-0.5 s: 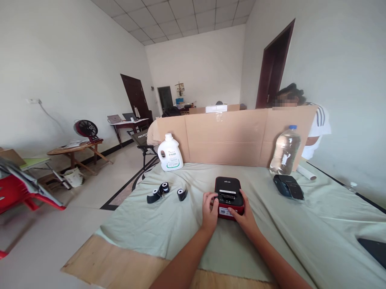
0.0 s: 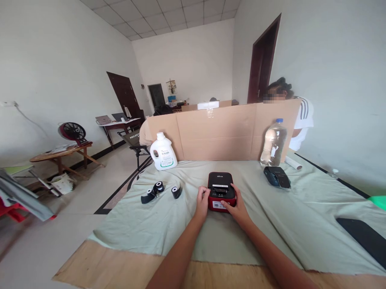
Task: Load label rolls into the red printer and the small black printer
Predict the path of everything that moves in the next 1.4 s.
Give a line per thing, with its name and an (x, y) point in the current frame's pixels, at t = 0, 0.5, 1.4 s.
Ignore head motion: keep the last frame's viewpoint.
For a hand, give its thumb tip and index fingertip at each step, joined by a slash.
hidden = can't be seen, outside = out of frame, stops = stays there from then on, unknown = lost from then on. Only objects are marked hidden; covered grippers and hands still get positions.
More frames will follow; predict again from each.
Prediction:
right hand: (222, 200)/(231, 184) (222, 200)/(233, 182) (222, 177)/(221, 179)

